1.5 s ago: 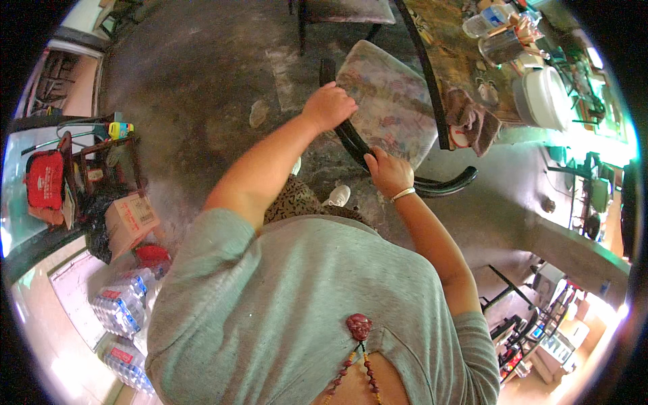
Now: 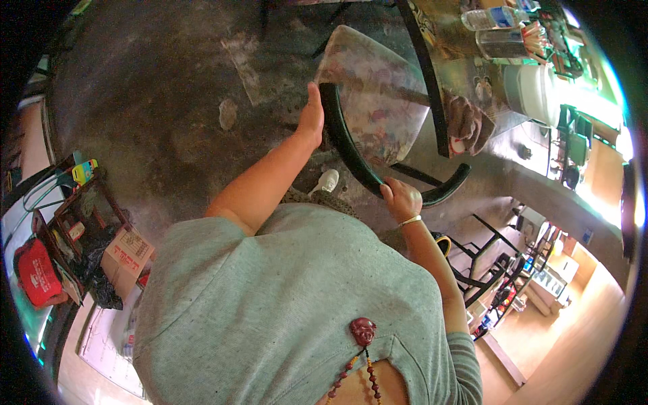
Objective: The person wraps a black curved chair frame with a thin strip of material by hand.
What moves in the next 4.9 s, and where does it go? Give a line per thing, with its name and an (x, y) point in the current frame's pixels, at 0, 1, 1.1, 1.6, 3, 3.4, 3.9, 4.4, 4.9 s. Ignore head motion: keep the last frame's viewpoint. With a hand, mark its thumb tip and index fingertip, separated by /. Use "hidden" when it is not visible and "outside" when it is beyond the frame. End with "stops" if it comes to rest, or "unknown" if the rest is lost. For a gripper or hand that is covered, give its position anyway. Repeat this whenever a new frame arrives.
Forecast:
steel wool scrubber: hidden hidden hidden hidden (354, 128) (394, 157) (414, 170) (430, 181) (443, 190)
left hand: (306, 74)/(323, 92) (344, 84)/(323, 65) (342, 90)/(322, 71) (339, 76)/(336, 77) (355, 99)/(351, 90) (398, 141)/(401, 142) (359, 132)/(345, 130) (358, 133)/(344, 131) (361, 138)/(342, 132)
right hand: (383, 185)/(387, 182) (380, 184)/(386, 181) (379, 183)/(385, 180) (380, 183)/(388, 184) (392, 170)/(390, 164) (388, 163)/(404, 143) (374, 165)/(374, 161) (387, 186)/(391, 177) (435, 191)/(437, 190)

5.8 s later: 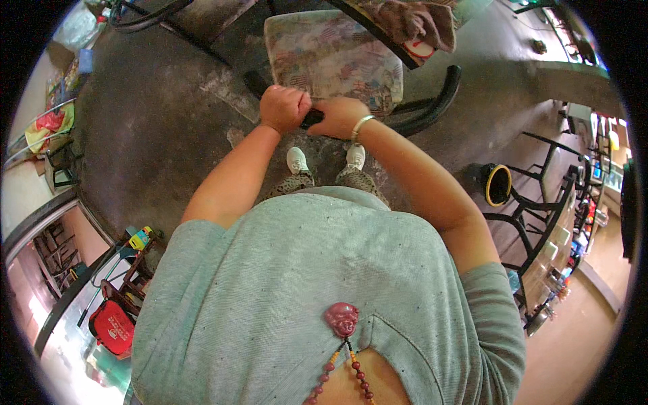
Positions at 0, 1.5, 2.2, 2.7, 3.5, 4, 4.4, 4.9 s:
steel wool scrubber: hidden hidden hidden hidden hidden hidden (336, 120) (407, 114)
left hand: (307, 94)/(298, 101) (308, 94)/(301, 98) (303, 88)/(302, 87) (313, 90)/(310, 91) (249, 99)/(251, 89) (236, 94)/(232, 84) (319, 107)/(304, 112) (313, 99)/(299, 106)
right hand: (310, 133)/(320, 115) (407, 109)/(414, 111) (322, 133)/(325, 115) (336, 138)/(337, 118) (287, 112)/(281, 93) (269, 101)/(264, 84) (341, 141)/(330, 125) (396, 122)/(398, 115)

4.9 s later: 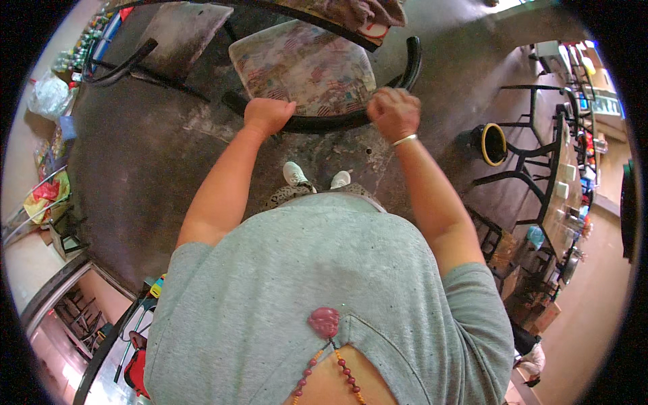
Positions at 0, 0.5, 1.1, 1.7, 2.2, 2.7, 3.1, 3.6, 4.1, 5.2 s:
steel wool scrubber: (381, 92) (394, 84) (384, 113) (353, 129) (367, 122) (344, 118) (360, 121) (388, 110) (391, 101) (392, 92)
left hand: (291, 104)/(280, 114) (314, 116)/(302, 112) (331, 117)/(322, 112) (334, 123)/(331, 108) (328, 121)/(326, 106) (320, 110)/(314, 106) (326, 110)/(322, 102) (324, 128)/(324, 107) (308, 125)/(310, 108) (305, 125)/(303, 109)
right hand: (373, 103)/(373, 96) (387, 93)/(390, 85) (367, 116)/(383, 112) (354, 126)/(358, 131) (359, 121)/(364, 126) (333, 124)/(339, 123) (350, 123)/(357, 126) (385, 109)/(386, 110) (388, 101)/(388, 102) (392, 89)/(391, 90)

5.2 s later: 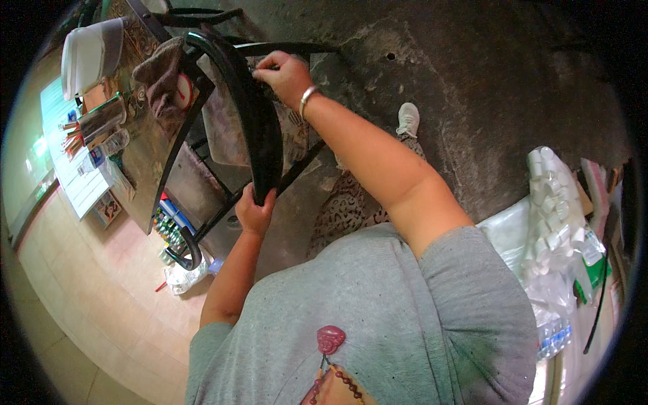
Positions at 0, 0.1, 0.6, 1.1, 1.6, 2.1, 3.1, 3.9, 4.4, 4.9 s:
steel wool scrubber: (264, 75) (266, 74) (269, 78) (265, 81) (283, 114) (274, 88) hidden (241, 81) (249, 41) (281, 80)
left hand: (273, 189)/(259, 183) (273, 190)/(258, 184) (277, 188)/(261, 181) (277, 189)/(260, 181) (278, 180)/(261, 168) (259, 96)/(242, 102) (280, 101)/(249, 98) (282, 102)/(256, 102) (277, 93)/(254, 98) (262, 92)/(246, 100)
right hand: (258, 77)/(263, 73) (258, 80)/(263, 76) (261, 80)/(268, 75) (256, 84)/(264, 77) (274, 114)/(279, 106) (269, 88)/(272, 85) (225, 60)/(228, 57) (242, 95)/(248, 90) (241, 41)/(251, 37) (273, 83)/(279, 71)

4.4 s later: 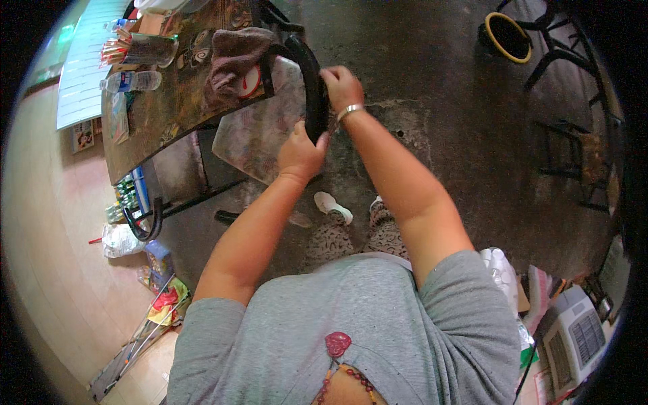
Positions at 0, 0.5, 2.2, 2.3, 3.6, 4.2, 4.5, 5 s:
steel wool scrubber: (325, 77) (331, 124) (315, 59) (314, 56) (322, 132) (314, 168) (288, 209) (319, 157)
left hand: (326, 133)/(302, 125) (317, 126)/(296, 123) (314, 131)/(292, 125) (314, 130)/(293, 124) (318, 128)/(294, 121) (311, 115)/(305, 109) (313, 111)/(306, 103) (327, 119)/(305, 108)
right hand: (320, 74)/(326, 74) (326, 123)/(333, 115) (315, 60)/(317, 60) (314, 58)/(316, 59) (320, 128)/(324, 127) (309, 174)/(315, 172) (287, 205)/(290, 203) (318, 155)/(321, 154)

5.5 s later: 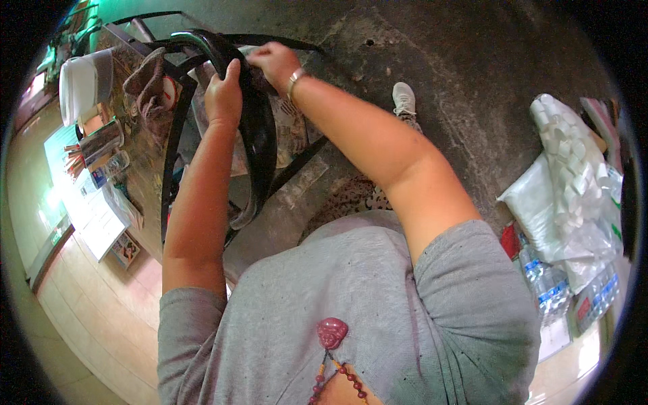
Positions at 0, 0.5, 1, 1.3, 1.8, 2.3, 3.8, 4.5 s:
steel wool scrubber: (254, 63) (282, 129) (251, 84) (231, 63) (220, 58) (216, 69) hidden hidden
left hand: (240, 65)/(228, 74) (235, 62)/(227, 77) (232, 62)/(231, 76) (229, 67)/(227, 67) (259, 110)/(243, 104) (276, 117)/(258, 115) (281, 172)/(266, 171) (280, 172)/(265, 170)
right hand: (250, 62)/(255, 61) (271, 99)/(261, 109) (243, 106)/(247, 91) (228, 77)/(231, 67) (222, 69)/(221, 60) (225, 87)/(225, 81) (253, 175)/(259, 167) (259, 185)/(249, 178)

